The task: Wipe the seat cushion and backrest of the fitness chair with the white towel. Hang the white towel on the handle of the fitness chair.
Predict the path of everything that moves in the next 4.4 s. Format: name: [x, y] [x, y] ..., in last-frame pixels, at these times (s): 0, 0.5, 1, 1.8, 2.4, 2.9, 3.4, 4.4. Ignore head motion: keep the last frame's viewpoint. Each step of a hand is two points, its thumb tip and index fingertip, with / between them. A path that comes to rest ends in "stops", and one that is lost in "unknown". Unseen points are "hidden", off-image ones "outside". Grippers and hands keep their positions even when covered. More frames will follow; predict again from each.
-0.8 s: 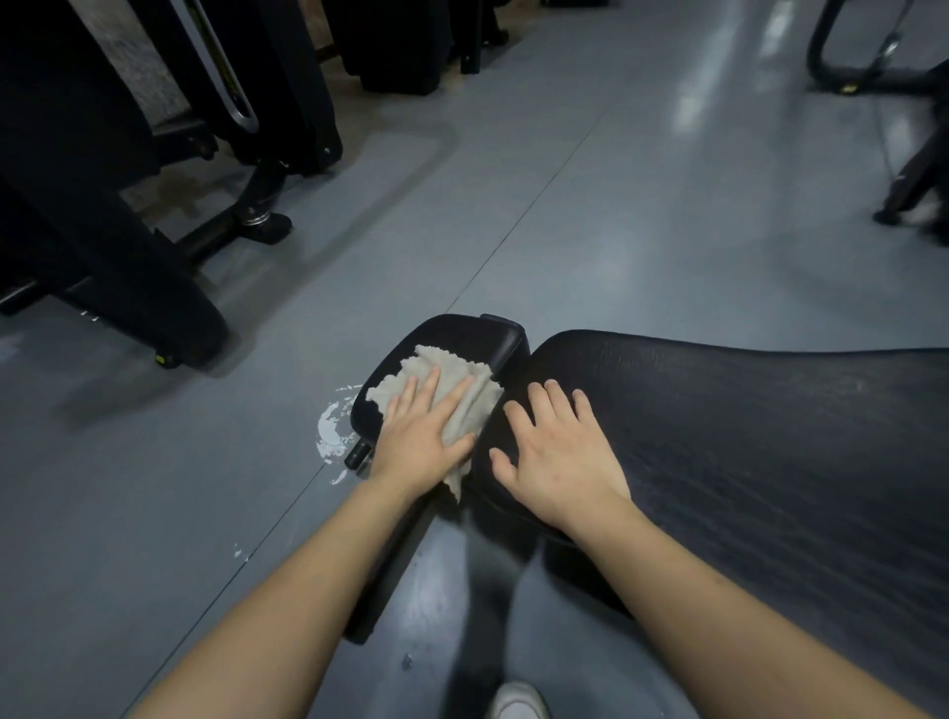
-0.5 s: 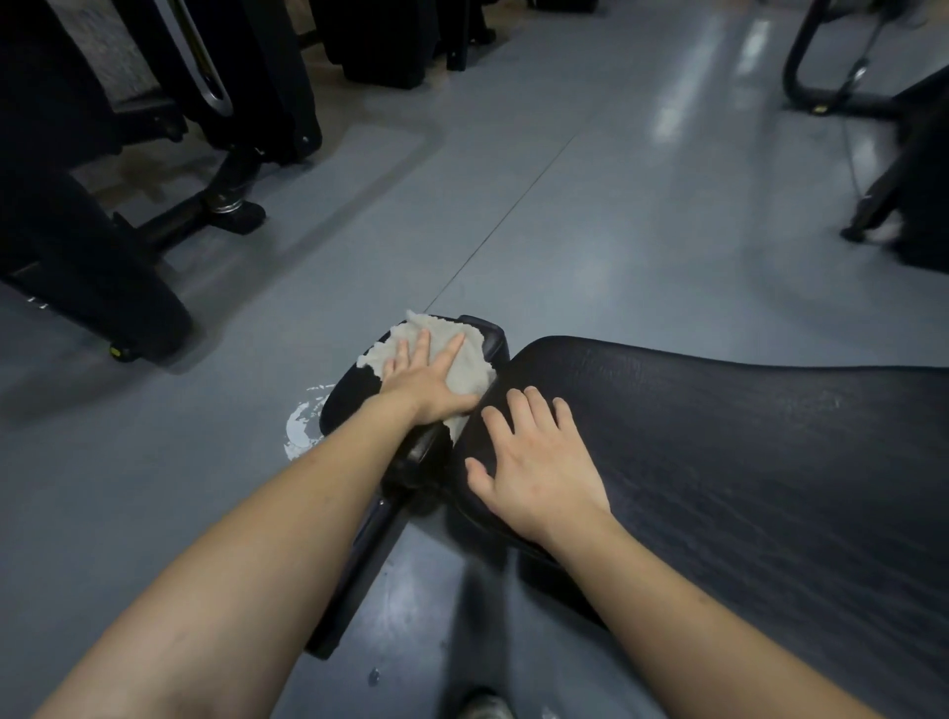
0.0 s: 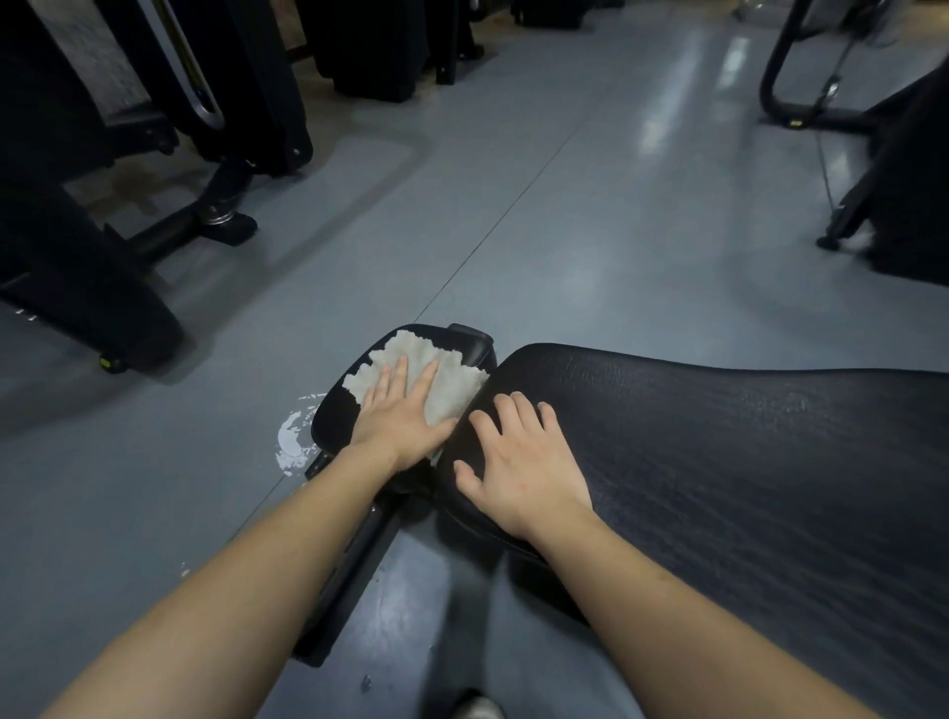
white towel: [421, 378] [390, 423] [408, 395] [402, 415] [551, 590] hidden hidden hidden
left hand: [457, 413]/[432, 358] [433, 456]/[398, 384] [454, 416]/[410, 358] [426, 431]/[414, 392] [603, 539]/[615, 460] unknown
right hand: [461, 460]/[487, 429] [460, 460]/[483, 426] [460, 460]/[485, 426] [460, 460]/[480, 419] [628, 521]/[613, 536] unknown

